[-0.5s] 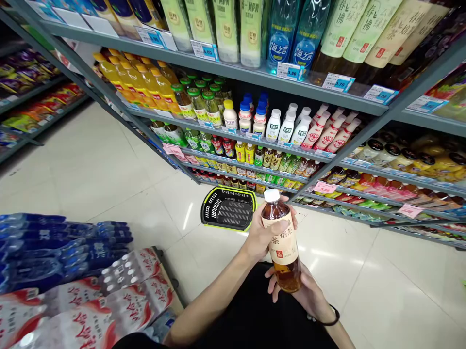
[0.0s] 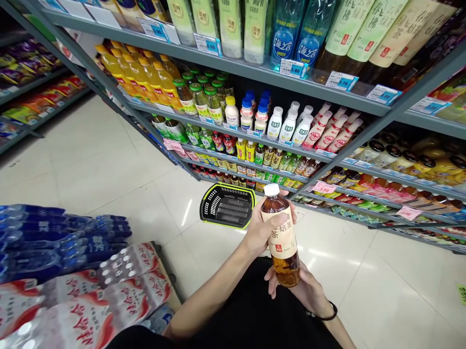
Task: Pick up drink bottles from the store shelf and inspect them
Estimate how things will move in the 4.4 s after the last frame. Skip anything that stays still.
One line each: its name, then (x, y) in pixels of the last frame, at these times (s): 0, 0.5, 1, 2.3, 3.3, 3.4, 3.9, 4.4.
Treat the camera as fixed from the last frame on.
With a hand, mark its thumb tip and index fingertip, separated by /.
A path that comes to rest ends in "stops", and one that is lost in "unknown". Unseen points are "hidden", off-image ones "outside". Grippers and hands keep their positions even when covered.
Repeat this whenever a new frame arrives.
amber tea bottle with cream label and white cap: (281, 237) (278, 233) (274, 237) (268, 230) (267, 235) (269, 235) (277, 236) (275, 240)
left hand: (289, 216)/(286, 194) (272, 205)/(279, 182) (258, 198)/(275, 185) (254, 196)/(260, 199) (247, 199)/(261, 194) (249, 201)/(264, 191) (263, 211)/(268, 193) (263, 216)/(265, 196)
right hand: (297, 268)/(274, 255) (295, 276)/(283, 249) (282, 282)/(296, 251) (277, 268)/(291, 244) (292, 274)/(282, 247) (297, 269)/(278, 254) (304, 259)/(273, 291) (303, 261)/(270, 298)

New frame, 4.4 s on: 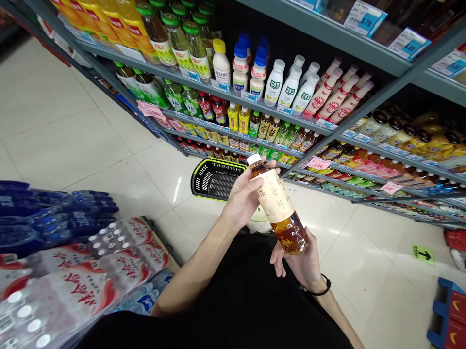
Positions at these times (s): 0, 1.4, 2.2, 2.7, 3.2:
amber tea bottle with cream label and white cap: (277, 205) (295, 243) (356, 300) (383, 308) (320, 239)
left hand: (266, 178)/(268, 159) (278, 223)/(280, 191) (379, 301)/(373, 256) (393, 298)/(372, 247) (353, 246)/(336, 211)
right hand: (304, 225)/(271, 258) (307, 247)/(297, 291) (347, 292)/(343, 337) unknown

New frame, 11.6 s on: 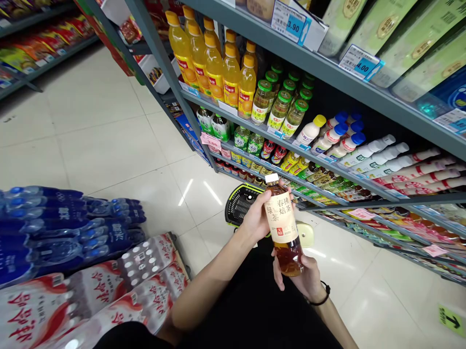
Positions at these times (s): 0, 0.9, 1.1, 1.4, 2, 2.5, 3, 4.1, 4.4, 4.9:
amber tea bottle with cream label and white cap: (282, 225) (280, 231) (280, 232) (283, 233) (284, 237) (285, 244) (284, 249) (286, 253) (294, 275) (315, 325)
left hand: (273, 192)/(284, 186) (272, 193)/(282, 189) (273, 195)/(283, 191) (269, 200)/(285, 195) (276, 205)/(287, 197) (275, 209)/(288, 208) (276, 213)/(287, 214) (286, 221)/(291, 224) (296, 242)/(294, 239) (323, 289)/(313, 278)
right hand: (300, 254)/(274, 256) (298, 264)/(270, 263) (297, 267)/(268, 265) (300, 269)/(273, 270) (301, 273)/(271, 272) (283, 285)/(291, 256) (287, 284)/(297, 258) (291, 294)/(292, 265) (336, 294)/(324, 319) outside

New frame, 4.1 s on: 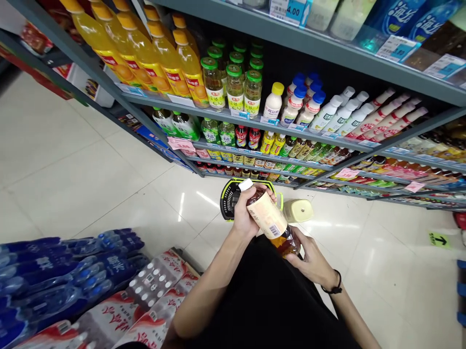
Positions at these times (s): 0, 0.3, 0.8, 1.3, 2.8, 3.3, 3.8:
amber tea bottle with cream label and white cap: (269, 218) (278, 233) (308, 269) (334, 279) (343, 310) outside (317, 307)
left hand: (257, 186)/(265, 189) (272, 203)/(274, 203) (307, 237)/(300, 233) (342, 249)/(328, 241) (355, 274)/(338, 263) (390, 336)/(368, 311) (337, 285)/(330, 304)
right hand: (285, 252)/(282, 230) (325, 240)/(321, 264) (363, 275)/(359, 312) (407, 311)/(372, 329) (356, 285)/(323, 285) unknown

